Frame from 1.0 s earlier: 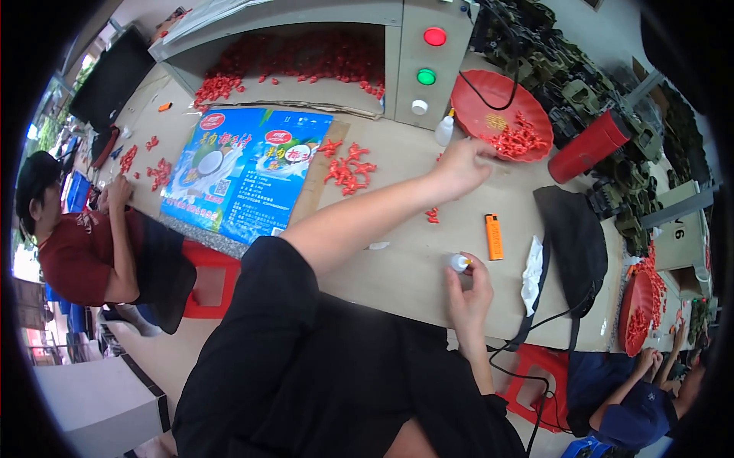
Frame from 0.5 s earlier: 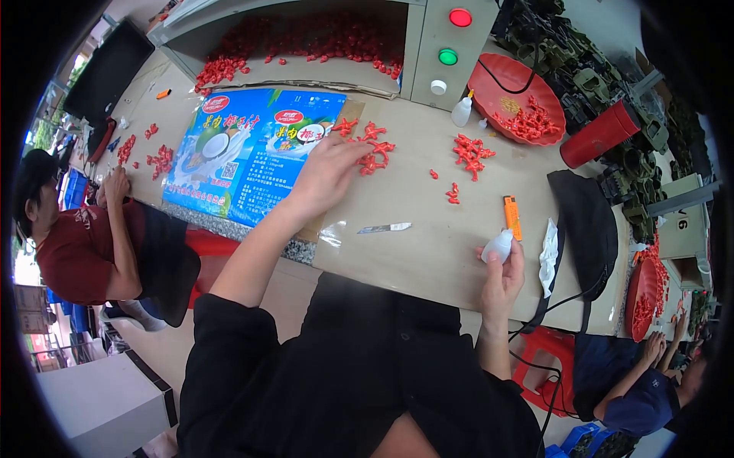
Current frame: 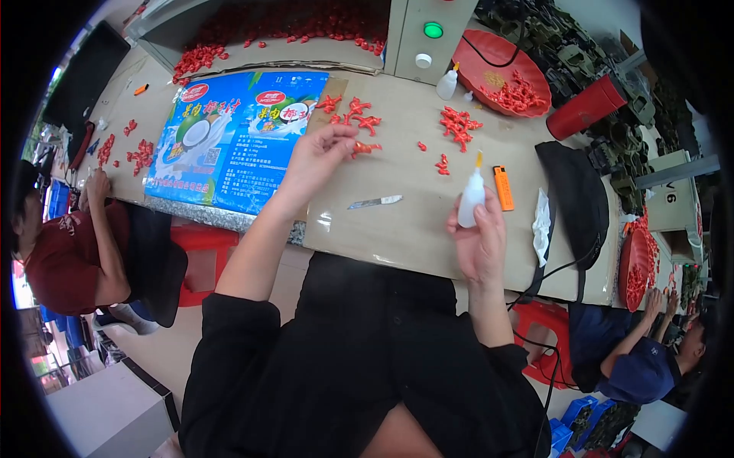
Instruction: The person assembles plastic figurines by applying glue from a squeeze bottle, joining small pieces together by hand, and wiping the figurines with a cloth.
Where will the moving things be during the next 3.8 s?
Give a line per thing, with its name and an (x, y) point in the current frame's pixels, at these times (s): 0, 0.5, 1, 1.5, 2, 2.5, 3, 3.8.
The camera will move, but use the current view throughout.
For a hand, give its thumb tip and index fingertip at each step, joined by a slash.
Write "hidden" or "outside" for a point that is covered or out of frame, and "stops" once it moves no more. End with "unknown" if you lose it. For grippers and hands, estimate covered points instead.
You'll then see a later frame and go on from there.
white squeeze glue bottle with yellow nozzle: (471, 197) (453, 188) (478, 197) (465, 203) (450, 217) stops
red plastic figurine: (364, 148) (413, 203) (397, 194) stops
left hand: (357, 146)/(362, 139) (416, 210)/(423, 195) (404, 201)/(400, 184) (403, 207)/(401, 189) stops
right hand: (481, 208)/(473, 188) (468, 195)/(452, 175) (483, 205)/(486, 188) (469, 205)/(475, 193) (443, 226)/(463, 208) unknown

